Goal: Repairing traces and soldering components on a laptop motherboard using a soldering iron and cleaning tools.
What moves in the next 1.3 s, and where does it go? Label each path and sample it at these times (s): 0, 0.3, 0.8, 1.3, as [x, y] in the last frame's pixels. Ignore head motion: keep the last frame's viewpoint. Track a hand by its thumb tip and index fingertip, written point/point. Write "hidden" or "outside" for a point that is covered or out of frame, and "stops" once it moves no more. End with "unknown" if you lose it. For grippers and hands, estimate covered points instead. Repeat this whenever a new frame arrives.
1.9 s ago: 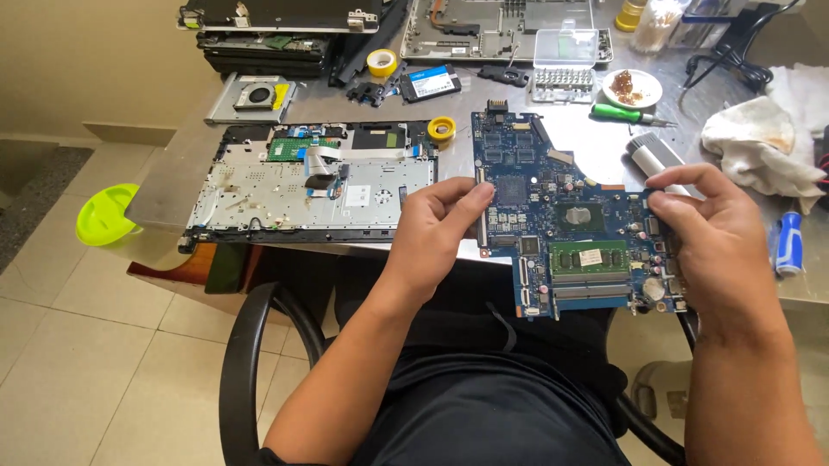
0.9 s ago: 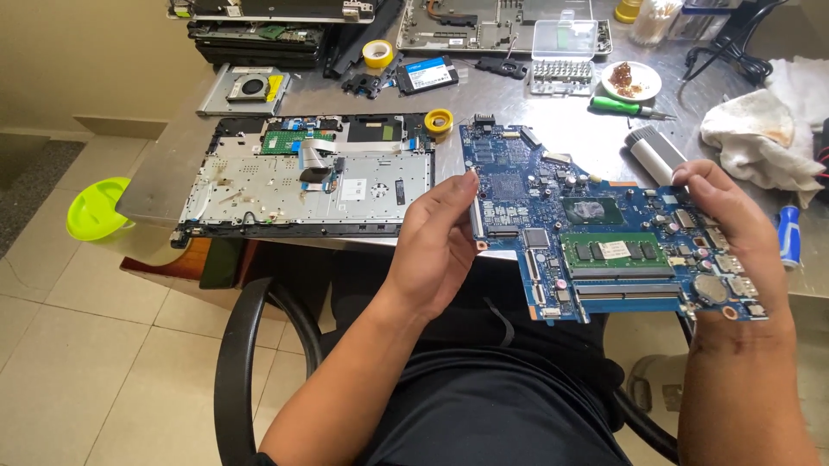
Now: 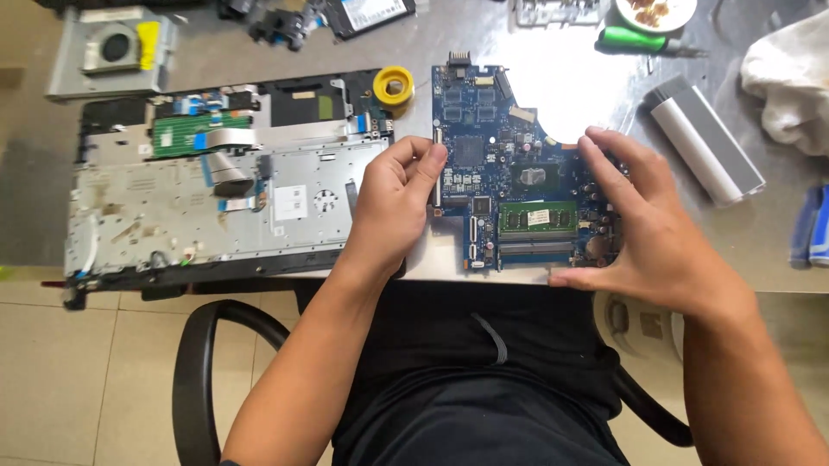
blue laptop motherboard: [521, 181] [520, 171] [514, 146] [513, 156]
left hand: [441, 149]/[444, 172] [451, 149]/[443, 139] [468, 157]/[443, 114] [464, 183]/[448, 122]
right hand: [556, 285]/[578, 139] [552, 270]/[573, 140] [547, 241]/[556, 127] [672, 112]/outside

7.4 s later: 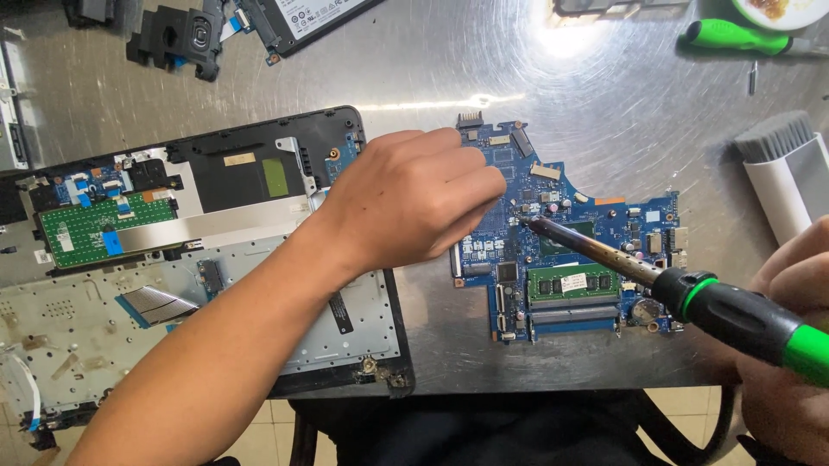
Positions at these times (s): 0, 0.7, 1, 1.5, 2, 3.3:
right hand: [778, 263]/[772, 303] [750, 273]/[773, 350] [760, 277]/[777, 348] [703, 271]/[781, 356] [712, 267]/[771, 356] [753, 282]/[779, 357]

